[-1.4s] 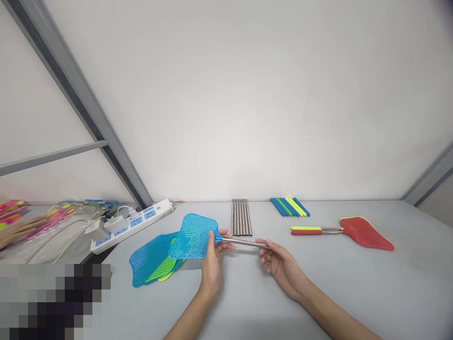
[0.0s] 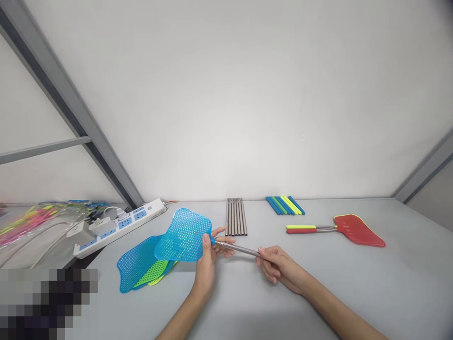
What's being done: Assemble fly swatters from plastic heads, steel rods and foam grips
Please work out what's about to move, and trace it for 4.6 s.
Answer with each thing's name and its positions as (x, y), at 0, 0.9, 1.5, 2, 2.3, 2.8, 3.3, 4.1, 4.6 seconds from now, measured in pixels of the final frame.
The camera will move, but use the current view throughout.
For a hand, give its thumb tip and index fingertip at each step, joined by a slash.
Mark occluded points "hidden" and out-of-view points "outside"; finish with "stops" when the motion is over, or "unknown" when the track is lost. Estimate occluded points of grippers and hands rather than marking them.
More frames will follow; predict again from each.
blue plastic swatter head: (184, 236) (188, 240) (188, 243) (192, 244) (192, 245) (191, 247) (189, 248) (181, 265) (175, 268)
left hand: (208, 235)/(223, 228) (215, 237)/(229, 239) (214, 238)/(227, 242) (221, 239)/(233, 242) (222, 240)/(233, 243) (224, 240)/(235, 242) (229, 242)/(243, 245) (239, 246)/(249, 244) (231, 239)/(239, 236)
right hand: (262, 247)/(260, 268) (265, 246)/(265, 267) (264, 246)/(262, 262) (266, 245)/(264, 261) (266, 244)/(265, 260) (266, 244)/(265, 261) (264, 245)/(261, 260) (275, 228)/(269, 224) (272, 216)/(279, 207)

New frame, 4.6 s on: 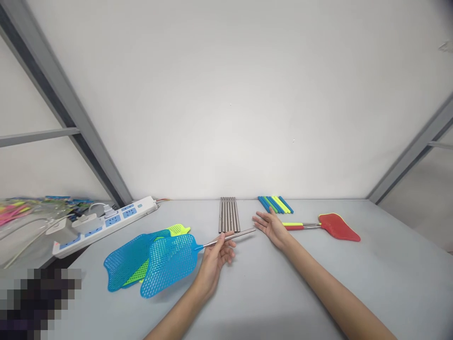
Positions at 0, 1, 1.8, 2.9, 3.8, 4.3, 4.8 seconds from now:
blue foam grip: (264, 204) (257, 206) (258, 221) (261, 222) (262, 223) (263, 225) (262, 231)
right hand: (264, 214)/(270, 206) (259, 213)/(261, 207) (271, 222)/(267, 220) (272, 223)/(268, 220) (272, 224)/(271, 214) (271, 222)/(267, 215) (273, 221)/(266, 227)

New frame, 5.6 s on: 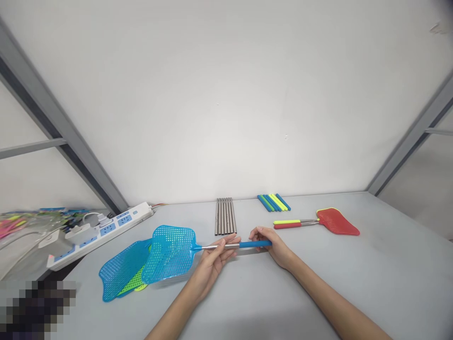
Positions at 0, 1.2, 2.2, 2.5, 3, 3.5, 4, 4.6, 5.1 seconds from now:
blue plastic swatter head: (171, 253) (232, 176) (268, 185) (259, 184) (255, 187) (250, 188) (239, 189) (200, 201) (184, 218)
telescopic steel rod: (226, 246) (237, 225) (259, 235) (255, 237) (254, 238) (252, 239) (248, 241) (225, 240) (220, 249)
blue foam grip: (255, 245) (241, 262) (254, 268) (254, 268) (255, 268) (254, 268) (252, 268) (244, 267) (240, 272)
left hand: (225, 240)/(235, 235) (235, 195)/(243, 199) (259, 202)/(267, 218) (257, 205)/(262, 218) (253, 210)/(259, 223) (251, 216)/(256, 229) (243, 217)/(250, 230) (213, 212)/(223, 209) (195, 214)/(216, 219)
right hand: (259, 227)/(253, 239) (237, 263)/(239, 267) (241, 265)/(258, 281) (242, 265)/(260, 281) (243, 267)/(259, 281) (242, 270)/(259, 283) (240, 274)/(257, 282) (241, 257)/(232, 266) (236, 259)/(229, 276)

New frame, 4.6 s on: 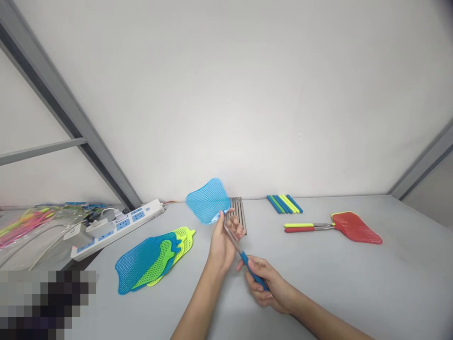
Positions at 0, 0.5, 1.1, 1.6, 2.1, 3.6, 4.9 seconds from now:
blue plastic swatter head: (209, 201) (194, 218) (201, 217) (203, 215) (201, 214) (206, 228) (217, 249)
telescopic steel rod: (234, 242) (229, 251) (235, 252) (237, 251) (235, 249) (251, 227) (264, 237)
blue foam grip: (253, 271) (250, 276) (256, 275) (257, 272) (257, 274) (279, 228) (291, 233)
left hand: (223, 213)/(232, 210) (205, 214)/(225, 220) (211, 219)/(224, 230) (213, 219)/(226, 230) (213, 218)/(225, 230) (230, 218)/(234, 235) (243, 231)/(247, 246)
right hand: (251, 260)/(241, 269) (246, 262)/(238, 279) (251, 261)/(244, 277) (252, 260)/(246, 276) (251, 260)/(242, 276) (290, 220)/(276, 225) (291, 223)/(288, 234)

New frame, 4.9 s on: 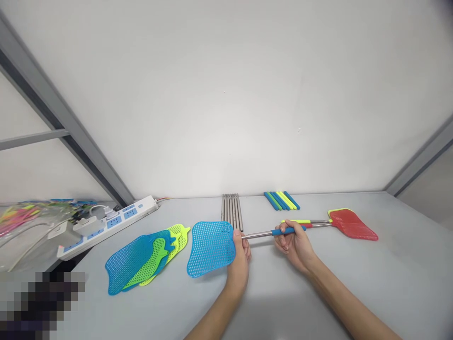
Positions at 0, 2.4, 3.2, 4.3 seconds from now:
blue plastic swatter head: (212, 247) (229, 253) (228, 251) (222, 248)
telescopic steel rod: (260, 234) (281, 244) (283, 243) (281, 238)
blue foam grip: (288, 230) (315, 243) (322, 243) (324, 237)
left hand: (239, 228)/(243, 244) (257, 239)/(259, 260) (256, 238)/(257, 259) (252, 233)/(249, 252)
right hand: (289, 220)/(285, 232) (266, 242)/(275, 257) (271, 241)/(280, 255) (274, 236)/(282, 247)

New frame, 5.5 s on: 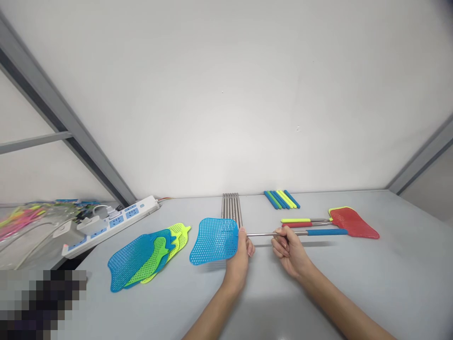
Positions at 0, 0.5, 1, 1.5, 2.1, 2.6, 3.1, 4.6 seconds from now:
blue plastic swatter head: (215, 241) (212, 237) (210, 234) (208, 231) (203, 225) (202, 225) (200, 224) (189, 235)
telescopic steel rod: (280, 233) (279, 231) (278, 229) (278, 228) (276, 227) (275, 226) (272, 227) (261, 236)
blue foam grip: (328, 231) (330, 230) (331, 229) (333, 228) (335, 229) (336, 230) (330, 233) (322, 240)
left hand: (245, 228)/(243, 245) (243, 224)/(239, 241) (239, 222)/(237, 239) (238, 220)/(233, 236) (234, 216)/(227, 232) (231, 216)/(226, 231) (225, 215)/(230, 229) (240, 224)/(245, 237)
right hand: (278, 230)/(286, 242) (279, 228)/(289, 239) (280, 226)/(290, 238) (280, 225)/(292, 237) (282, 224)/(293, 236) (282, 224)/(293, 236) (282, 222)/(283, 241) (272, 227)/(272, 249)

